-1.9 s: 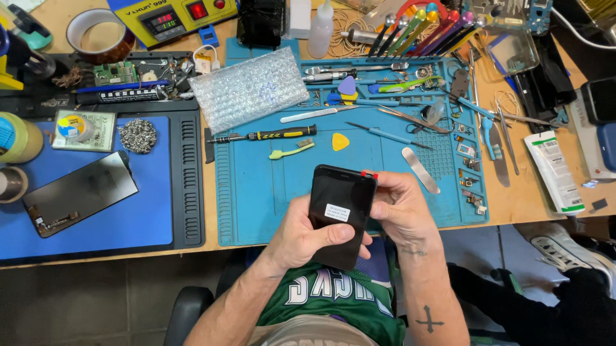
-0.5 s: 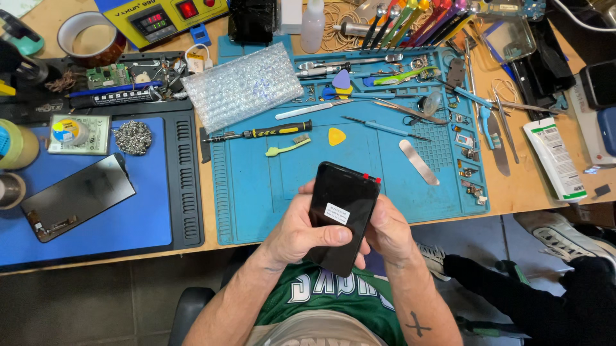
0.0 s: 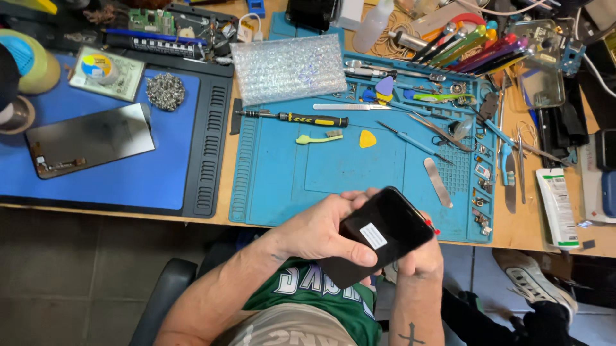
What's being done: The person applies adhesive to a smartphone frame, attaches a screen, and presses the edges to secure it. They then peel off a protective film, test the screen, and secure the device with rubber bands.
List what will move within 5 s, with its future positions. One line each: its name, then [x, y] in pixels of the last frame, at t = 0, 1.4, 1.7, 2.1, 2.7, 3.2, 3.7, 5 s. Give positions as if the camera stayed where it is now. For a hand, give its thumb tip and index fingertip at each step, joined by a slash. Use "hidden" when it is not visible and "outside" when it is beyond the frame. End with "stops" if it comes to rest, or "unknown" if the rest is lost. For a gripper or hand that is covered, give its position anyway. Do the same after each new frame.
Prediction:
black Samsung smartphone: [373, 237] [403, 259] [403, 261] [405, 270] outside outside [412, 315] [442, 205]
clear protective film with white label: [372, 235] [409, 262] [409, 263] [410, 272] outside outside [416, 316] [441, 207]
left hand: [378, 277]/[371, 262] [380, 279]/[363, 267] [379, 281]/[364, 267] [381, 291]/[370, 275] outside outside [370, 322]/[368, 302] [443, 247]/[438, 227]
right hand: [394, 269]/[378, 210] [440, 325]/[437, 228] [436, 324]/[438, 230] [437, 339]/[438, 240] outside outside outside/[463, 284] [443, 216]/[448, 188]

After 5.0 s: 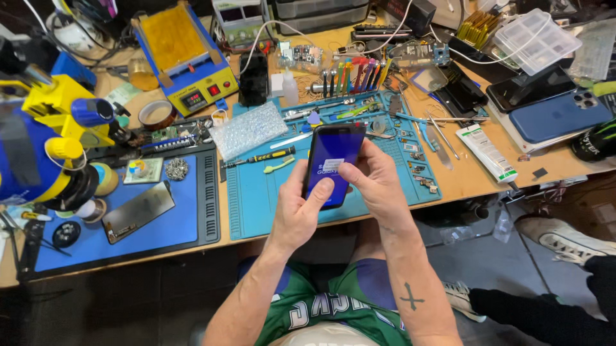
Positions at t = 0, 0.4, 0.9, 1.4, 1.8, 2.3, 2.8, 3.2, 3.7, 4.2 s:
black Samsung smartphone: [333, 165] [321, 171] [316, 181] [288, 186] [282, 183] [276, 191] [272, 191] [271, 187] [282, 186] [278, 179]
clear protective film with white label: [333, 166] [322, 166] [316, 179] [290, 180] [282, 178] [274, 184] [271, 186] [270, 181] [283, 182] [278, 175]
left hand: [336, 187]/[337, 179] [317, 178]/[323, 178] [312, 181]/[311, 190] [287, 172]/[288, 187] [289, 179]/[292, 184] [277, 181]/[281, 190] [272, 180]/[278, 190] [270, 175]/[280, 176] [291, 187]/[287, 186] [288, 180]/[293, 170]
right hand: [340, 173]/[341, 156] [348, 153]/[333, 158] [324, 163]/[335, 168] [303, 154]/[307, 173] [298, 144]/[302, 158] [315, 75]/[318, 78] [316, 83]/[321, 83] [312, 64]/[315, 64] [294, 168]/[295, 148] [284, 155]/[285, 147]

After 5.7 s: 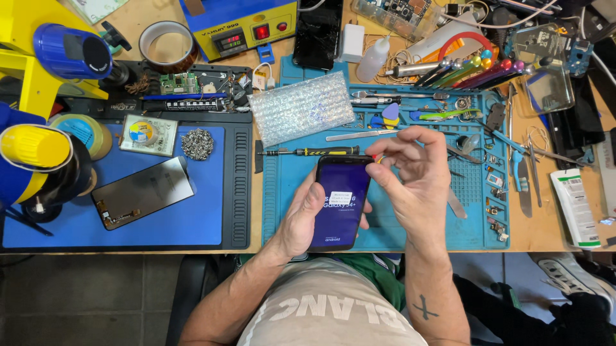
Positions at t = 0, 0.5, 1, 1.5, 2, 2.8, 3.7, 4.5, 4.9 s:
black Samsung smartphone: [340, 203] [340, 193] [338, 193] [333, 191] [332, 191] [342, 196] [331, 174] [299, 156] [307, 163]
clear protective film with white label: [340, 198] [347, 193] [342, 182] [335, 185] [330, 184] [341, 194] [331, 180] [351, 260] [541, 206]
left hand: [321, 188]/[354, 181] [302, 180]/[315, 160] [312, 177]/[332, 157] [305, 181]/[348, 168] [332, 191]/[344, 171] [360, 206]/[352, 182] [338, 181]/[330, 162] [296, 150]/[304, 134] [299, 159]/[315, 154]
right hand: [368, 167]/[405, 139] [349, 196]/[356, 199] [350, 177]/[354, 176] [344, 175]/[355, 170] [334, 177]/[345, 171] [356, 181]/[361, 171] [352, 207]/[348, 213] [398, 291]/[396, 296] [561, 189]/[576, 179]

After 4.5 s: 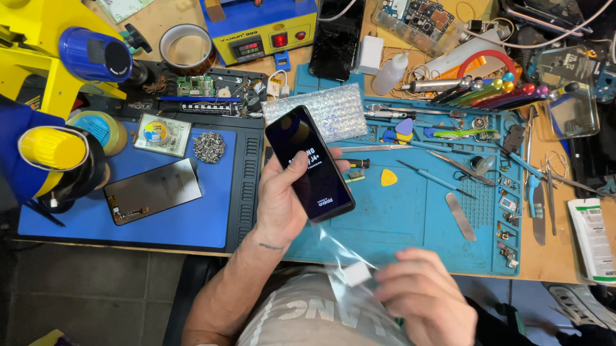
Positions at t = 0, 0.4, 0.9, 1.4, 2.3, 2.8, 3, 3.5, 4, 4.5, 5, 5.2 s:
black Samsung smartphone: [309, 164] [318, 173] [353, 188] [370, 210] [344, 221] [345, 212] [363, 209] [339, 209] [335, 208] [339, 205] [341, 205] [333, 206]
clear protective film with white label: [354, 274] [557, 233] [535, 191] stops
old detached phone screen: [153, 191] [153, 191] [153, 191] [153, 191] [153, 191] [153, 191] [153, 191] [118, 218] [415, 218] [387, 208] stops
yellow triangular pry pick: [388, 177] [388, 177] [388, 177] [388, 177] [403, 163] [415, 164] stops
left hand: [307, 159]/[316, 142] [309, 167]/[325, 163] [350, 195]/[361, 179] [341, 208]/[337, 195] [342, 184]/[353, 180] [349, 176]/[361, 165] [322, 160]/[332, 153] [338, 184]/[357, 183] [341, 173]/[354, 173] [343, 170]/[359, 162] [338, 171]/[339, 170] [328, 168]/[330, 160]
right hand: [401, 312]/[398, 317] [580, 217]/[597, 209] [371, 247]/[385, 211] [407, 233]/[415, 218] [403, 181]/[398, 174] [296, 123]/[293, 107] [200, 193]/[189, 170] [138, 196]/[136, 203] [433, 214]/[432, 221] [418, 213]/[409, 235] [441, 235]/[428, 235] outside

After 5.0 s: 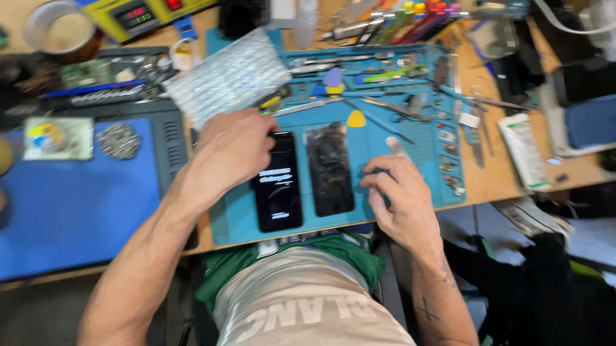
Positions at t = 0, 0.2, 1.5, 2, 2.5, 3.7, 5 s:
bubble wrap pouch: [227, 77] [227, 77] [222, 77] [40, 190] [34, 199] stops
iPhone in blue case: [593, 123] [593, 123] hidden hidden [431, 294] [418, 274] [405, 297]
black and yellow screwdriver: [270, 101] [270, 101] [270, 101] [270, 101] [240, 126] [214, 118] [210, 95]
small green brush: [257, 150] [257, 150] [257, 150] [257, 150] [257, 150] [257, 150] [253, 139]
left hand: [265, 149]/[268, 147] [252, 149]/[256, 140] [207, 115]/[204, 65] [155, 233]/[95, 203] [226, 164]/[211, 151] [287, 240]/[265, 193] [238, 130]/[233, 119]
right hand: [379, 186]/[367, 189] [553, 169]/[552, 163] unknown

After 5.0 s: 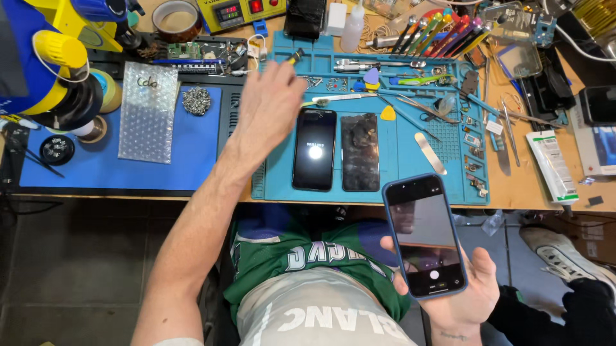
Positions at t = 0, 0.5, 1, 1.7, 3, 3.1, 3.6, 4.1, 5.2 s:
iPhone in blue case: [424, 235] [425, 228] [436, 195] [430, 200] [386, 203] [385, 202] [389, 203] [392, 205] [396, 208]
black and yellow screwdriver: [289, 62] [270, 64] stops
small green brush: [313, 102] [313, 83] stops
left hand: [300, 103]/[298, 93] [339, 199]/[305, 159] [352, 180]/[306, 142] [337, 170]/[300, 139] [319, 239]/[317, 164] [319, 239]/[318, 164] [324, 240]/[319, 165] [326, 242]/[321, 169] [325, 243]/[324, 169]
right hand: [480, 251]/[417, 225] [489, 235]/[441, 202] [505, 223]/[461, 172] [486, 216]/[466, 190] [444, 233]/[431, 167] [443, 230]/[430, 166] [442, 228]/[435, 168] [442, 226]/[441, 170] [444, 227]/[443, 173]

